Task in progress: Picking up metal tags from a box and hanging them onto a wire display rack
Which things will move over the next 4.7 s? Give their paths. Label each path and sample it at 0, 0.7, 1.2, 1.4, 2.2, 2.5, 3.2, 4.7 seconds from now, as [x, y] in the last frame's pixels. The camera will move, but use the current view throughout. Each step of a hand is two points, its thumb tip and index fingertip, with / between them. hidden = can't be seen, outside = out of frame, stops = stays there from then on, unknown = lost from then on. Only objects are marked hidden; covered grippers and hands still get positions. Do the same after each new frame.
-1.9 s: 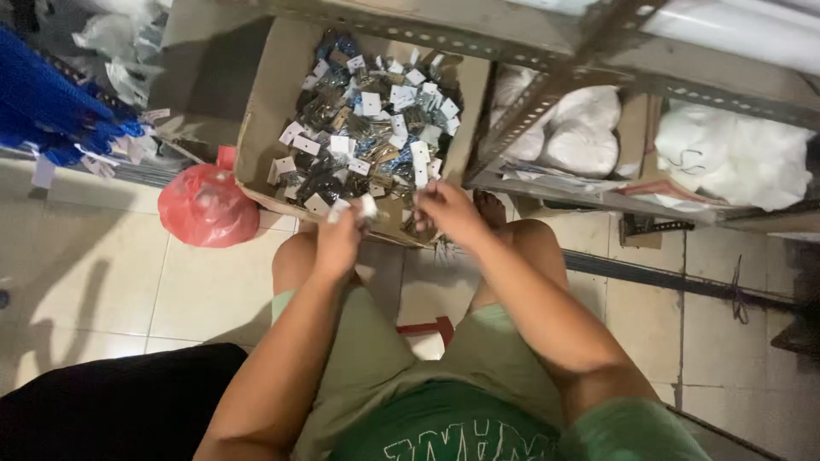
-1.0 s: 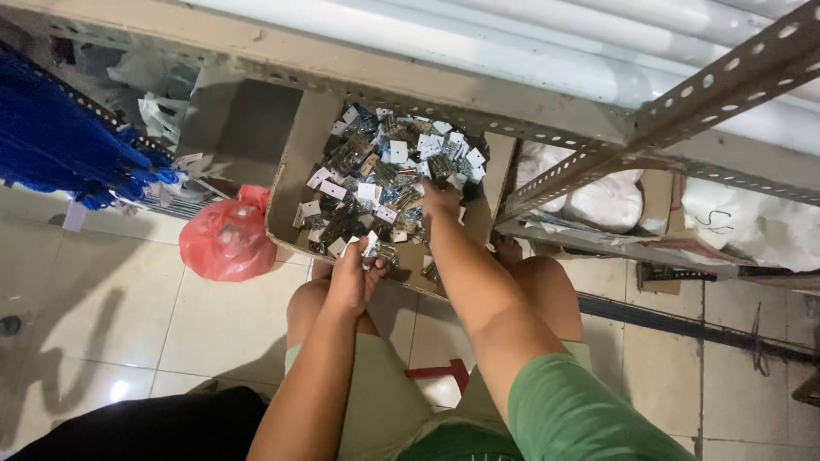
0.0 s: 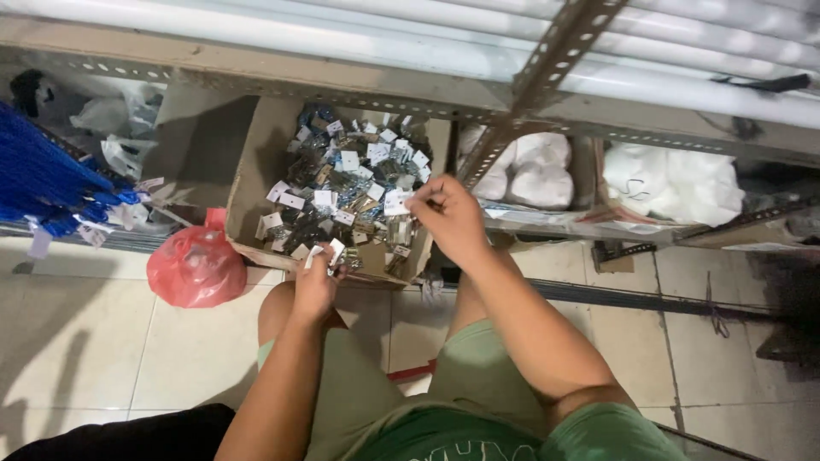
packet of long brass bolts with white tag: [398, 211] [469, 269] [476, 280] [475, 281] [583, 254] outside outside outside
packet of short bolts with white tag: [340, 255] [435, 289] [430, 298] [436, 297] hidden hidden hidden hidden
left hand: [330, 251]/[333, 254] [413, 273]/[418, 298] [420, 272]/[424, 282] [430, 267]/[427, 272] [608, 270]/[579, 269] outside unknown
right hand: [411, 202]/[418, 195] [501, 285]/[507, 256] [509, 297]/[517, 269] [509, 301]/[516, 269] [647, 278]/[650, 280] outside unknown

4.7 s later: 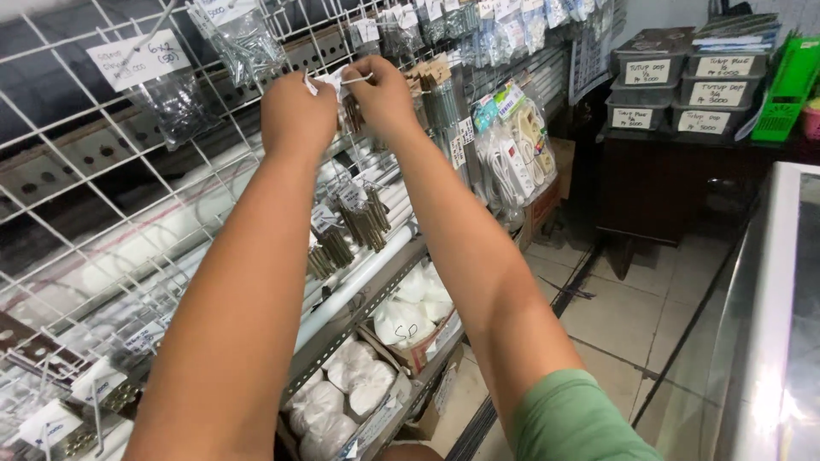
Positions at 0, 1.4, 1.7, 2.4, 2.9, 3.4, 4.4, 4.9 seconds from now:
packet of long brass bolts with white tag: [346, 96] hidden hidden hidden hidden [327, 101] stops
packet of short bolts with white tag: hidden outside outside outside outside outside [251, 324] [221, 297]
small packet of silver washers with white tag: hidden outside outside outside outside outside [233, 336] [246, 354]
left hand: [319, 81]/[317, 93] outside outside outside outside outside [243, 306]/[255, 315] [242, 333]/[236, 323]
right hand: [347, 70]/[348, 80] outside outside outside outside outside [284, 282]/[287, 290] [256, 277]/[260, 277]

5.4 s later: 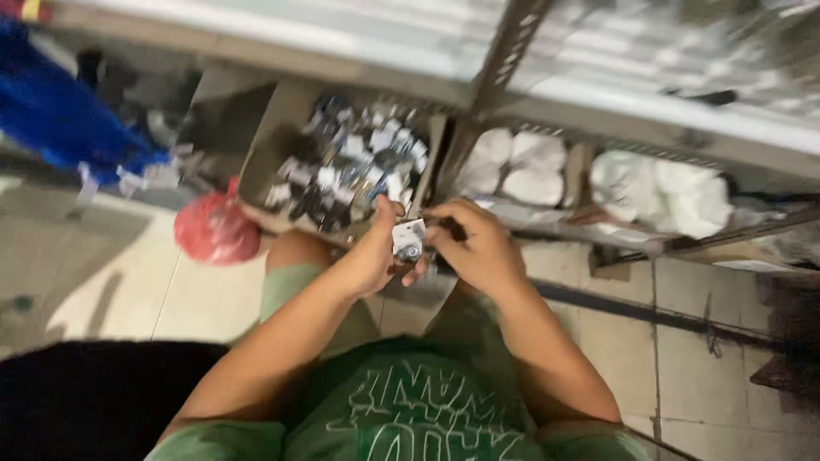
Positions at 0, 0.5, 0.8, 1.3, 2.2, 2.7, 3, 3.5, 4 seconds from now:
small packet of silver washers with white tag: [409, 239] [384, 254] [387, 249] [382, 232] outside outside outside hidden hidden
small packet of silver washers with white tag: hidden [372, 263] [365, 258] [328, 242] outside outside outside [360, 228] [373, 253]
left hand: [380, 201]/[411, 218] [373, 267]/[379, 271] [361, 257]/[367, 264] [308, 219]/[322, 237] outside outside outside [352, 236]/[354, 214] [377, 271]/[372, 256]
right hand: [430, 226]/[433, 216] [394, 249]/[397, 253] [396, 242]/[395, 245] [392, 225]/[390, 223] outside outside outside [368, 228]/[371, 223] [385, 251]/[381, 242]

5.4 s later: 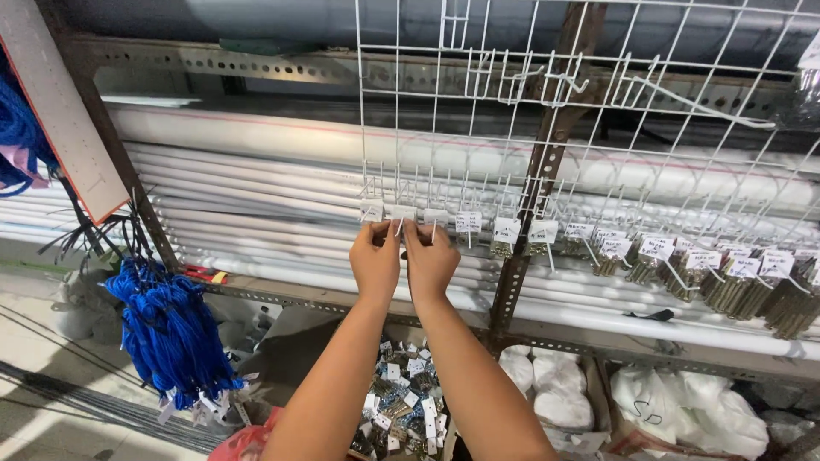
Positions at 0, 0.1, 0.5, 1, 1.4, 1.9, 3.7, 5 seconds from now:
packet of medium bolts with white tag: hidden hidden hidden hidden [353, 385] [356, 386] [365, 383] [386, 401]
left hand: [394, 223]/[393, 226] [392, 222]/[391, 227] [358, 336]/[354, 340] [358, 379]/[357, 385] [356, 382]/[353, 389] [361, 388]/[354, 394] [374, 402]/[370, 394] [397, 413]/[393, 410]
right hand: [406, 221]/[414, 234] [402, 226]/[414, 231] [411, 379]/[418, 376] [434, 439]/[433, 435] outside [427, 439]/[425, 444] [458, 444]/[463, 437] [423, 421]/[420, 428]

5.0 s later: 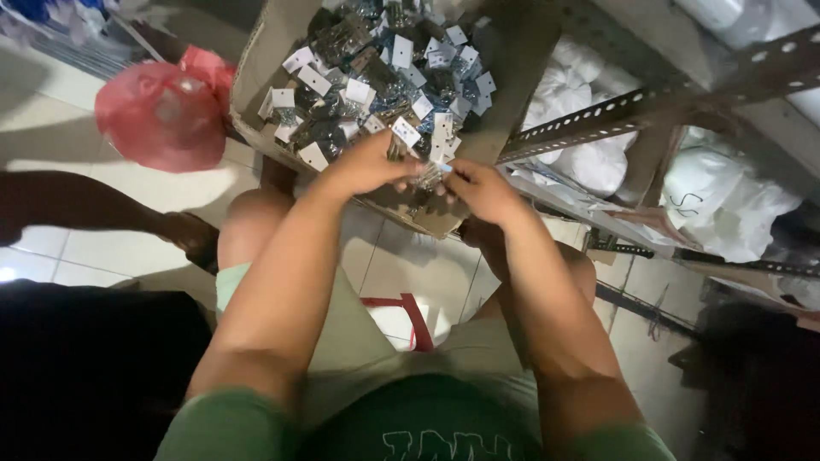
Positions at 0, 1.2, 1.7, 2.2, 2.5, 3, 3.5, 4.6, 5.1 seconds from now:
packet of medium bolts with white tag: [401, 138] [670, 283] outside outside outside outside outside hidden hidden
left hand: [418, 167]/[408, 152] [680, 309]/[654, 286] outside outside outside outside outside [692, 250]/[699, 228] [363, 109]/[361, 108]
right hand: [449, 178]/[439, 182] [687, 274]/[684, 282] outside outside outside outside outside [772, 240]/[807, 251] [454, 176]/[452, 164]

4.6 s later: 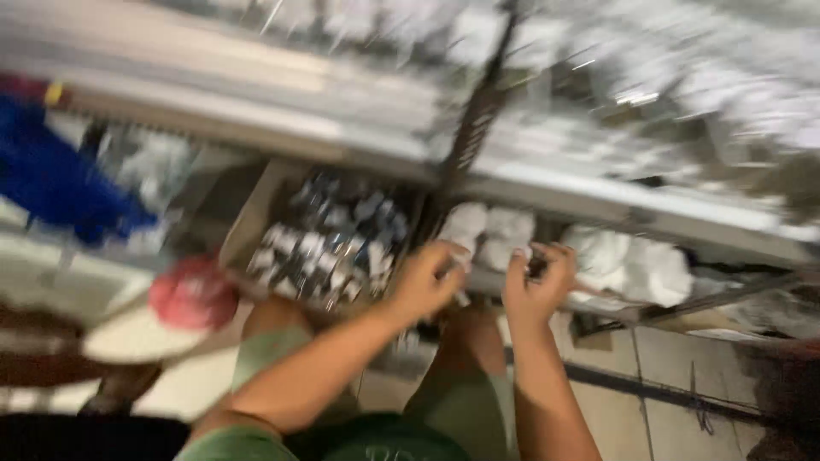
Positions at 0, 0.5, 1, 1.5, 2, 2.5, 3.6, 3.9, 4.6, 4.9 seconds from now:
small packet of silver hardware with white tag: hidden hidden hidden hidden [336, 248] [331, 247] [352, 252] [346, 258] [283, 57] [273, 37]
left hand: [466, 266]/[465, 252] [299, 246]/[299, 246] [315, 249]/[308, 254] [316, 249]/[310, 255] [326, 249]/[326, 249] [326, 247]/[319, 246] [303, 230]/[307, 236] [305, 250]/[314, 265] [263, 55]/[264, 47] [253, 20]/[257, 17]
right hand: [521, 250]/[536, 249] [377, 278]/[376, 270] [366, 287]/[369, 288] [373, 278]/[373, 284] [346, 255]/[348, 254] [336, 258]/[339, 257] [356, 251]/[353, 254] [351, 261]/[354, 258] [306, 53]/[300, 64] [289, 25]/[283, 35]

